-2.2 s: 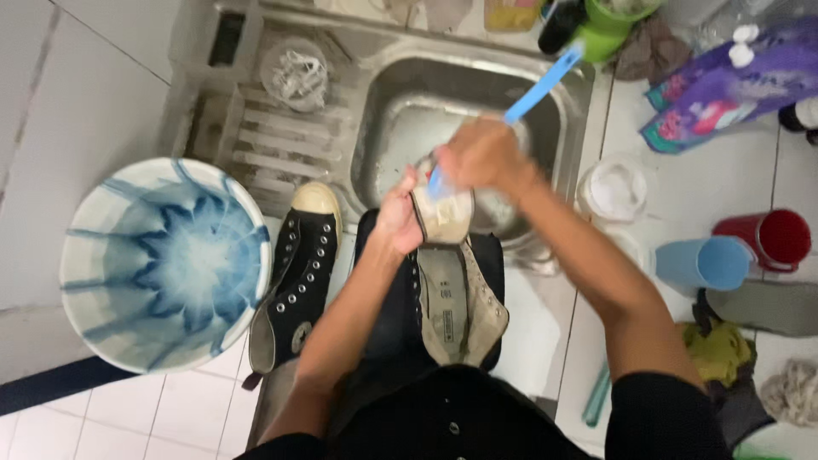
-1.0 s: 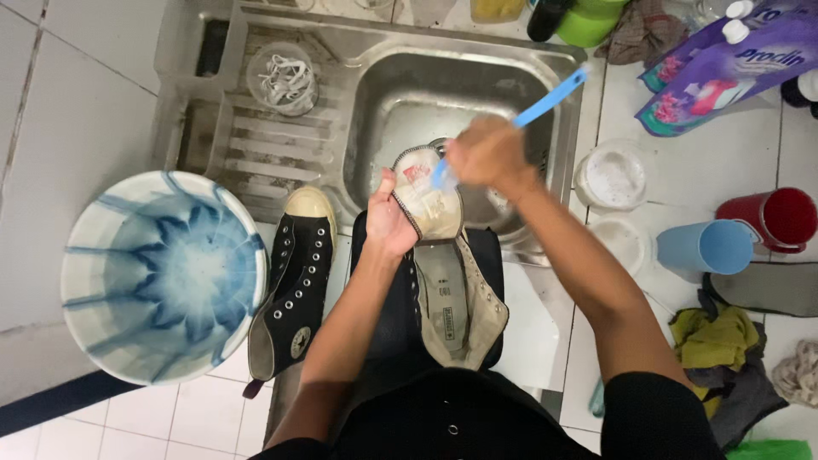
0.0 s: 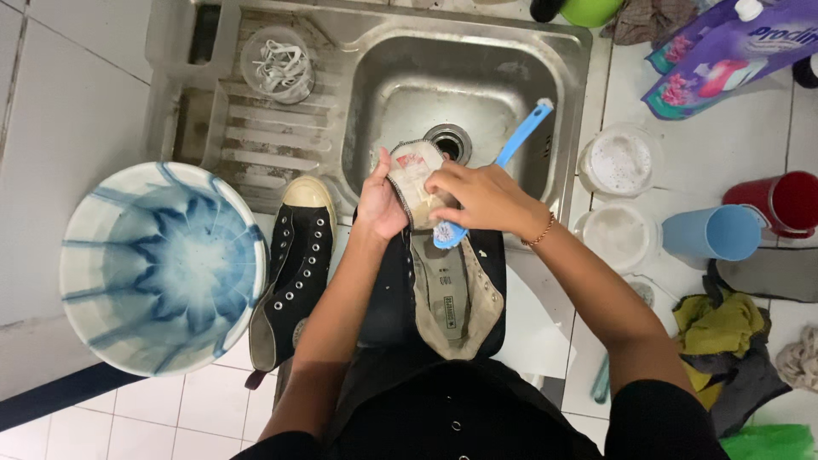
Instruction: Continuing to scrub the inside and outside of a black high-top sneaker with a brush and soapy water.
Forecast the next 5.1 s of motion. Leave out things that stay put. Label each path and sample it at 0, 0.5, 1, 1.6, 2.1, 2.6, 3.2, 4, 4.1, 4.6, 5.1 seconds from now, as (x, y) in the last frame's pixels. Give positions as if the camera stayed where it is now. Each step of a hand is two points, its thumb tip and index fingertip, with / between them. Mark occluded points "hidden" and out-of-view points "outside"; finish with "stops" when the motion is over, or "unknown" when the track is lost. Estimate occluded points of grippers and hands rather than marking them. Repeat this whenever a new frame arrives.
blue long-handled brush: (495, 170) (529, 146) (536, 122) (463, 139) (433, 149) (436, 139) (444, 133) (719, 158) (708, 178) (592, 206) (489, 263)
left hand: (378, 148)/(431, 158) (408, 169)/(432, 167) (404, 155)/(441, 166) (393, 157)/(436, 165) (402, 164)/(436, 172) (398, 163)/(436, 174) (396, 157)/(438, 165) (425, 214)/(436, 189) (438, 218)/(438, 191) (410, 175)/(434, 182) (400, 179)/(415, 186)
right hand: (430, 222)/(436, 198) (472, 155)/(471, 151) (467, 123)/(482, 139) (409, 182)/(435, 185) (387, 203)/(416, 200) (394, 207)/(419, 198) (400, 174)/(423, 176) (642, 155)/(654, 168) (630, 170)/(646, 174) (569, 198)/(567, 201) (443, 241)/(445, 212)

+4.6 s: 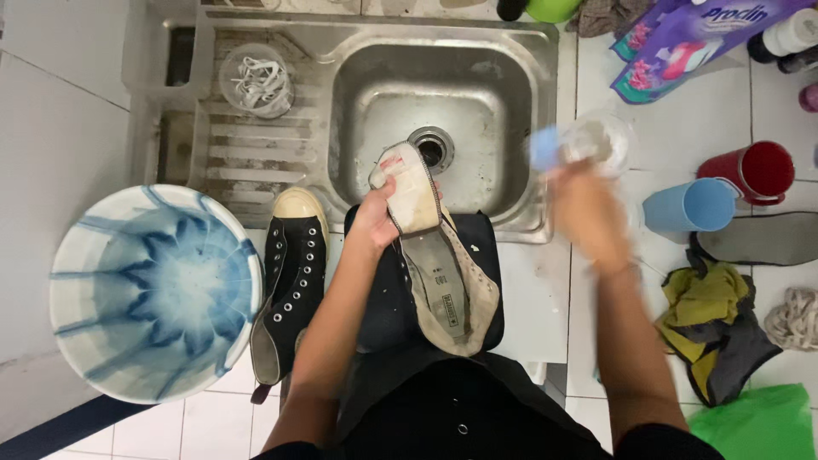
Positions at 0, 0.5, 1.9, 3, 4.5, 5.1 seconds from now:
blue long-handled brush: (575, 192) (483, 256) (456, 214) (480, 153) (515, 119) (459, 181)
left hand: (398, 178)/(421, 183) (387, 183)/(403, 189) (388, 177)/(412, 180) (384, 172)/(410, 173) (379, 174)/(401, 166) (407, 171)/(414, 186)
right hand: (553, 186)/(551, 189) (436, 238)/(435, 211) (407, 201)/(417, 182) (423, 159)/(449, 173) (452, 147)/(473, 158) (403, 208)/(417, 216)

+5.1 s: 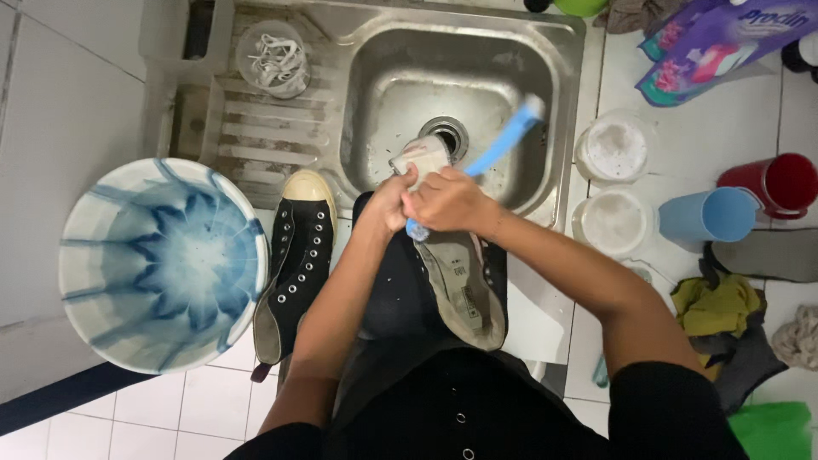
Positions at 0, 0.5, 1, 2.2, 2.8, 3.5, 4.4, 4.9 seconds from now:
black high-top sneaker with beige lining: (450, 252) (454, 254) (455, 250) (460, 258) (465, 255) (451, 221) (450, 220) (447, 214)
blue long-handled brush: (474, 170) (446, 146) (478, 127) (468, 166) (612, 110) (540, 288) (476, 239) (469, 260)
left hand: (421, 158)/(427, 173) (415, 160)/(437, 173) (415, 165)/(447, 179) (414, 165)/(437, 179) (393, 183)/(415, 178) (351, 234)/(369, 220) (383, 226)/(373, 213) (376, 219)/(368, 208)
right hand: (415, 194)/(428, 203) (399, 202)/(414, 200) (410, 192)/(436, 193) (413, 205)/(440, 213) (528, 110)/(544, 151) (525, 262)/(510, 269) (425, 234)/(429, 241) (421, 267)/(426, 263)

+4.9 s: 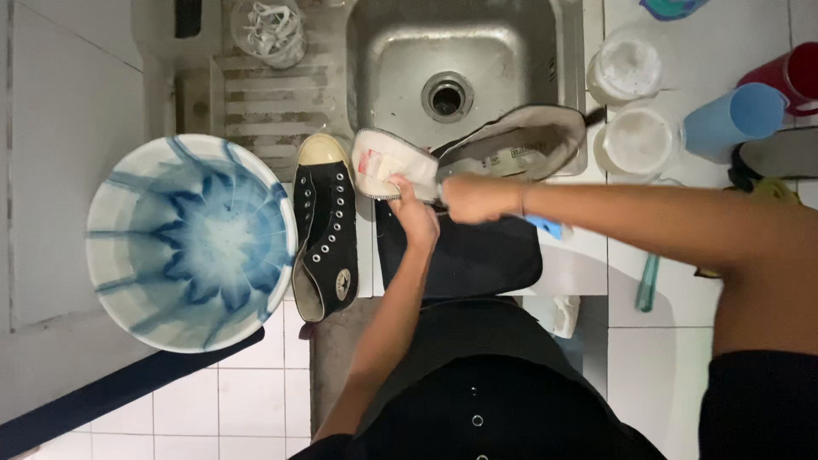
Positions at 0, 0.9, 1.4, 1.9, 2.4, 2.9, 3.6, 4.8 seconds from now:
black high-top sneaker with beige lining: (468, 161) (473, 155) (471, 145) (473, 147) (473, 138) (479, 146) (483, 159) (469, 198)
blue long-handled brush: (496, 204) (492, 227) (485, 207) (493, 228) (485, 205) (495, 223) (509, 238) (702, 96)
left hand: (397, 176)/(386, 169) (401, 175)/(398, 172) (402, 173)/(398, 167) (403, 169)/(402, 170) (406, 161)/(407, 159) (399, 163)/(402, 160) (402, 145)/(401, 138) (417, 109)/(421, 113)
right hand: (448, 219)/(453, 215) (444, 224)/(454, 222) (441, 200)/(456, 202) (449, 220)/(463, 229) (444, 193)/(454, 198) (451, 220)/(459, 221) (470, 206)/(475, 212) (651, 88)/(657, 83)

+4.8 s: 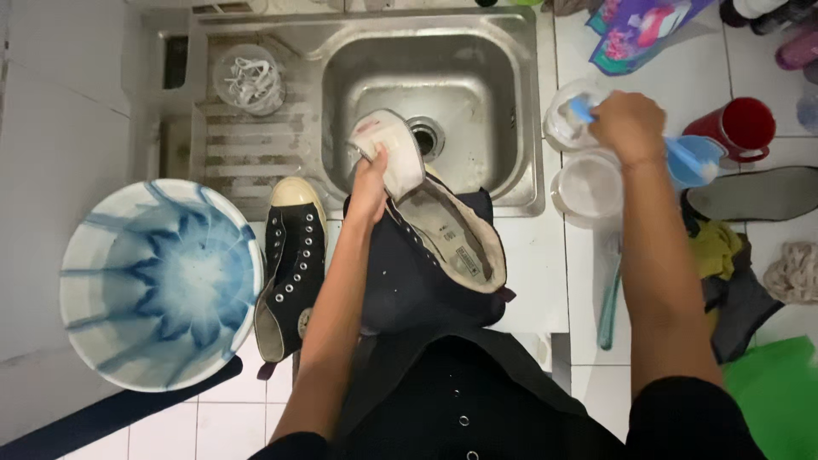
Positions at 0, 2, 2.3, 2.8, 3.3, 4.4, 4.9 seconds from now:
black high-top sneaker with beige lining: (432, 227) (430, 219) (429, 216) (431, 216) (432, 218) (454, 225) (454, 221)
blue long-handled brush: (643, 135) (636, 125) (636, 125) (636, 125) (636, 125) (656, 95) (476, 162)
left hand: (380, 145)/(387, 148) (388, 158)/(384, 147) (388, 159)/(384, 149) (389, 159)/(385, 149) (391, 162)/(385, 149) (433, 142)/(446, 149) (434, 129)/(437, 142)

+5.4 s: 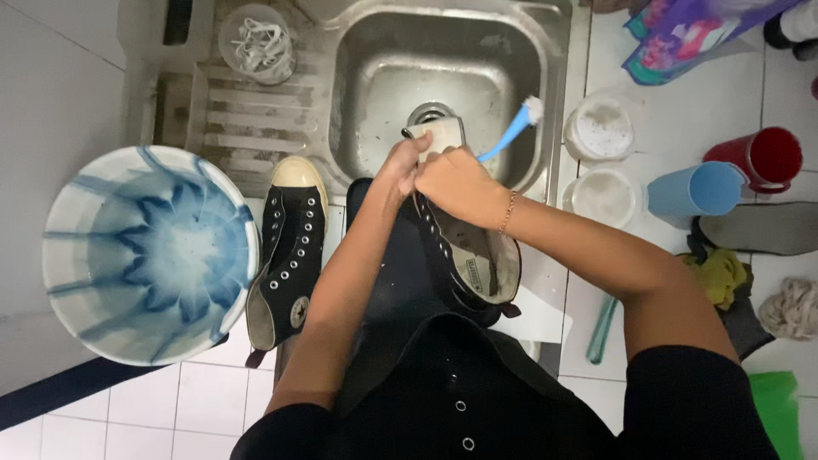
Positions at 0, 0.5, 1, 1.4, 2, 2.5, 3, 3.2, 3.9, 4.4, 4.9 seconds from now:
blue long-handled brush: (481, 160) (487, 144) (516, 73) (492, 106) (548, 76) (487, 186) (508, 196) (545, 145) (511, 211) (488, 221) (470, 161)
left hand: (438, 132)/(441, 144) (438, 131)/(449, 141) (418, 131)/(461, 137) (416, 126)/(458, 142) (423, 122)/(464, 137) (425, 124)/(460, 132) (428, 119)/(460, 129) (422, 119)/(457, 130) (401, 122)/(417, 96) (390, 99)/(435, 99) (400, 125)/(423, 104)
right hand: (435, 189)/(435, 190) (442, 187)/(443, 181) (453, 151)/(471, 144) (442, 174)/(456, 168) (476, 163)/(497, 155) (447, 208)/(449, 213) (460, 204)/(469, 208) (481, 183)/(501, 185) (464, 191)/(468, 175) (440, 197)/(437, 166) (428, 162)/(433, 124)

